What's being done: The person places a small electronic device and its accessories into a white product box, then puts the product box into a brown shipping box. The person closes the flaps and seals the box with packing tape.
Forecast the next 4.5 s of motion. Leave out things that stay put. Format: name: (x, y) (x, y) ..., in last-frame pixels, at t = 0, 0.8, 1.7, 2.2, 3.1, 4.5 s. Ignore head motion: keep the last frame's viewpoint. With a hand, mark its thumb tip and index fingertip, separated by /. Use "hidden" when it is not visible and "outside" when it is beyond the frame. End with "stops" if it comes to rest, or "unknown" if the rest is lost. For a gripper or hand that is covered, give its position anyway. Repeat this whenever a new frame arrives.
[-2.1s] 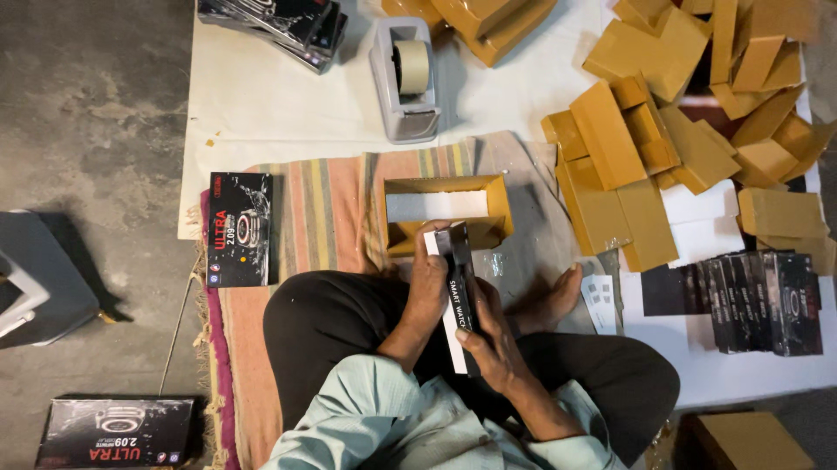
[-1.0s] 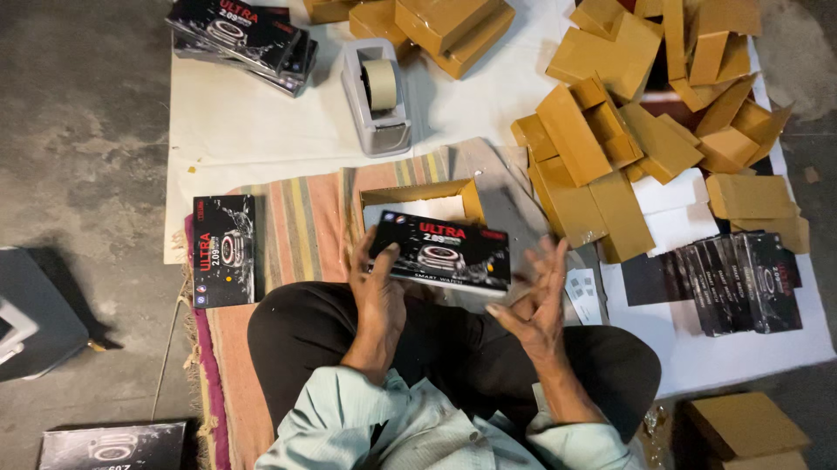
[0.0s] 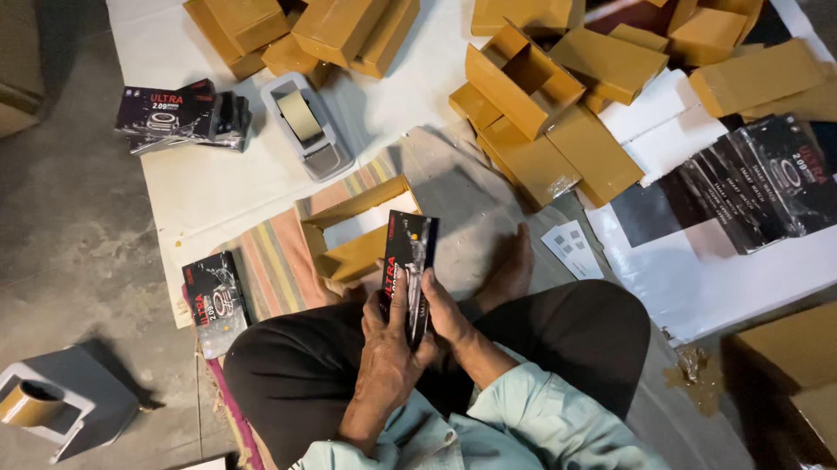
black ULTRA smartwatch box: (409, 277) (455, 279) (356, 245) (360, 233) (359, 238) (349, 240)
left hand: (430, 341)/(398, 275) (428, 352)/(381, 269) (344, 278)/(338, 268) (344, 281)/(345, 274) (350, 282)/(346, 277) (365, 282)/(347, 271)
right hand: (435, 268)/(390, 255) (497, 261)/(500, 244) (386, 255)/(400, 230) (383, 229)/(398, 211) (400, 227)/(416, 219) (366, 251)/(370, 249)

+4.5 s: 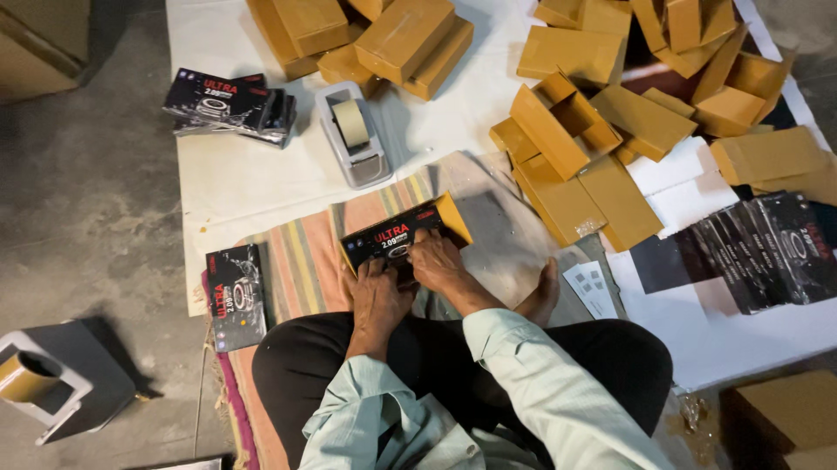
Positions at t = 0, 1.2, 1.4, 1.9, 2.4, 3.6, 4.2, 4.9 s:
black ULTRA smartwatch box: (400, 244) (444, 253) (448, 256) (434, 255) (439, 251) (414, 238) hidden hidden
brown cardboard shipping box: (404, 243) (450, 252) (452, 258) (438, 257) (442, 256) (419, 245) (419, 238) (416, 245)
left hand: (415, 287)/(398, 274) (443, 288)/(455, 278) (451, 292)/(453, 281) (409, 252)/(385, 232) (410, 254)/(390, 232) (401, 259)/(383, 220) (402, 242)/(384, 216) (380, 226)/(380, 217)
right hand: (412, 258)/(415, 257) (529, 248)/(524, 244) (511, 253)/(507, 253) (467, 274)/(490, 262) (471, 264)/(490, 236) (445, 246)/(465, 230) (407, 250)/(417, 212) (425, 248)/(444, 209)

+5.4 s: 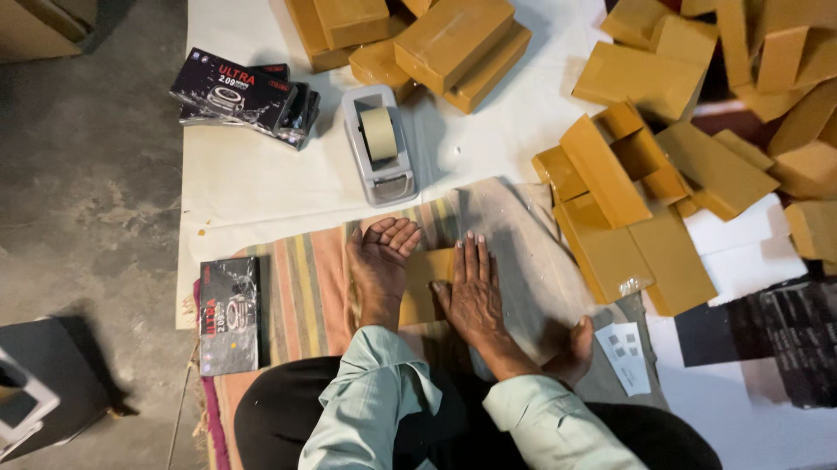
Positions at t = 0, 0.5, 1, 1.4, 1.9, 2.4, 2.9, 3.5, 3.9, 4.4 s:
brown cardboard shipping box: (425, 285) (422, 277) (414, 276) (413, 279) (416, 277) (413, 276) (415, 275) (409, 280) (428, 280) (419, 285)
strip of clear tape: hidden hidden hidden hidden (385, 175) (397, 195) (398, 205) (411, 215) (454, 246) (427, 275)
left hand: (355, 231)/(389, 223) (338, 226)/(381, 199) (331, 221)/(381, 189) (332, 217)/(383, 189) (333, 215)/(383, 190) (332, 215)/(383, 190) (337, 213)/(384, 188) (337, 219)/(380, 193) (357, 215)/(391, 196) (366, 246)/(379, 244)
right hand: (435, 285)/(462, 243) (444, 201)/(445, 196) (390, 149)/(401, 163) (392, 150)/(401, 156) (394, 174)/(400, 179) (398, 193)/(407, 192) (399, 201)/(405, 200) (418, 211)/(424, 214) (466, 239)/(468, 242) (439, 278)/(450, 280)

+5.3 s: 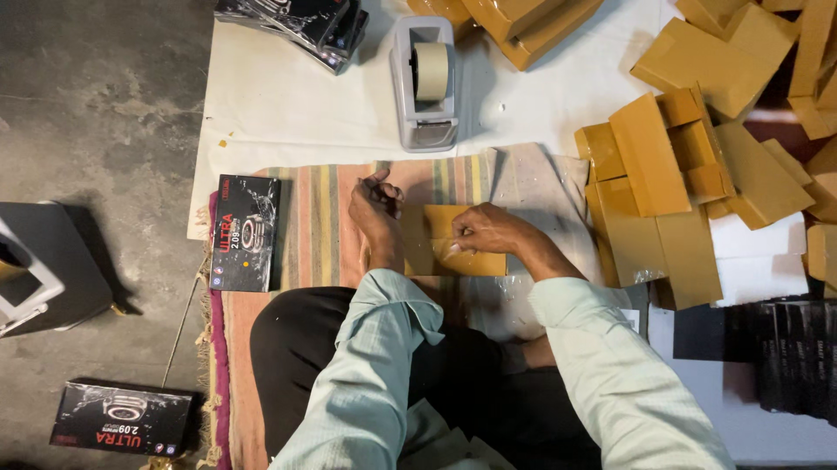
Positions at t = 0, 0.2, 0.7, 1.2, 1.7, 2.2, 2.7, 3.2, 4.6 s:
brown cardboard shipping box: (442, 240) (444, 239) (445, 241) (445, 241) (443, 244) (444, 245) (453, 242) (455, 242) (461, 259)
left hand: (356, 180)/(383, 172) (355, 181)/(383, 172) (398, 194)/(390, 187) (441, 243)/(384, 215) (434, 228)/(381, 211) (432, 229)/(380, 211) (400, 219)/(391, 221) (404, 219)/(385, 212) (420, 278)/(417, 276)
right hand: (457, 248)/(464, 243) (456, 244)/(464, 243) (456, 242)/(461, 238) (449, 246)/(460, 240) (449, 247)/(465, 239) (474, 267)/(459, 233) (447, 263)/(449, 230) (465, 255)/(465, 221) (454, 291)/(477, 253)

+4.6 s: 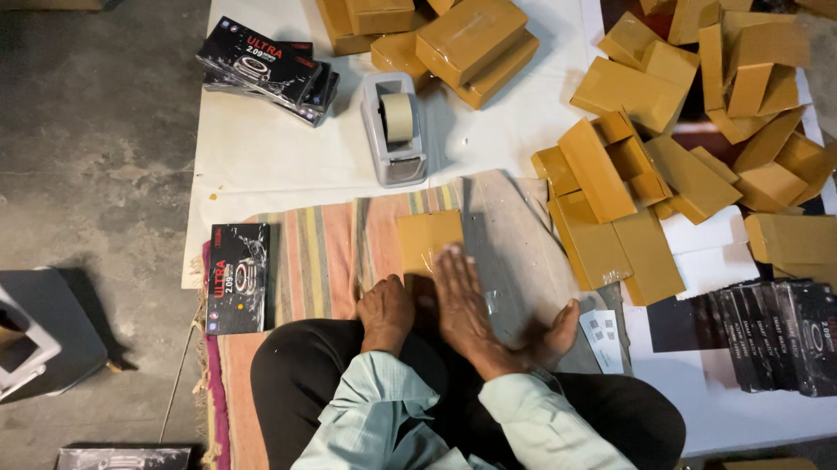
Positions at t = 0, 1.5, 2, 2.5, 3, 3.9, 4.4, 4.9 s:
brown cardboard shipping box: (433, 268) (431, 261) (433, 262) (433, 263) (432, 258) (426, 251) (421, 249) (421, 246)
strip of clear tape: hidden hidden hidden (404, 169) (408, 185) (413, 184) (411, 194) (418, 202)
left hand: (398, 291)/(396, 290) (398, 200)/(399, 177) (401, 194)/(400, 170) (402, 199)/(402, 168) (379, 180)/(395, 169) (405, 177)/(390, 172) (410, 205)/(400, 195) (407, 203)/(372, 198)
right hand: (430, 296)/(445, 258) (420, 140)/(429, 151) (404, 135)/(413, 144) (409, 165)/(420, 158) (412, 185)/(425, 179) (423, 190)/(427, 175) (422, 205)/(420, 177) (442, 178)/(439, 148)

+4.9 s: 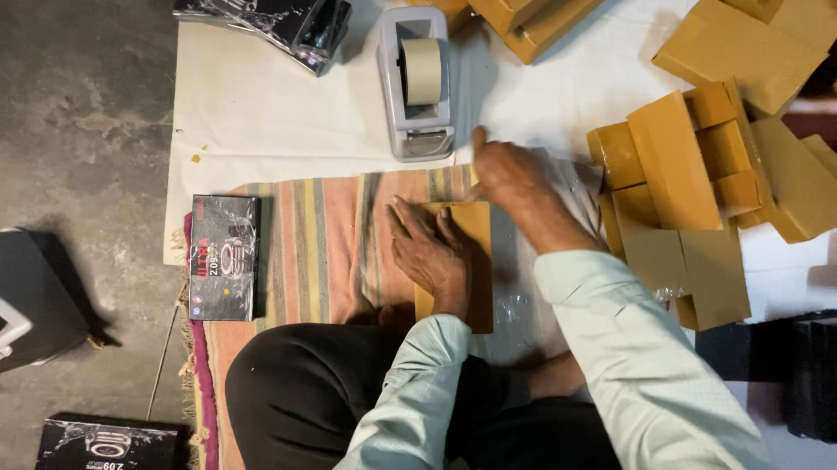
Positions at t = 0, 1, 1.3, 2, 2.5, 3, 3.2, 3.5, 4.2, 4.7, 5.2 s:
brown cardboard shipping box: (452, 266) (457, 273) (456, 271) (456, 273) (458, 285) (460, 281) (456, 286) (458, 297) (468, 267) (462, 269) (454, 266)
left hand: (441, 209)/(396, 197) (442, 223)/(414, 221) (434, 222)/(415, 221) (429, 226)/(412, 204) (439, 216)/(421, 201) (488, 220)/(470, 228) (486, 222)/(464, 221) (467, 245)/(463, 234) (422, 236)/(405, 246) (417, 258)/(393, 248) (466, 246)/(421, 220)
right hand: (488, 171)/(490, 130) (454, 228)/(448, 207) (444, 224)/(437, 209) (489, 204)/(479, 198) (503, 229)/(510, 218) (474, 302)/(495, 284) (487, 313)/(505, 298) (466, 348)/(485, 336) (520, 245)/(526, 233) (494, 230)/(511, 217) (490, 230)/(508, 225)

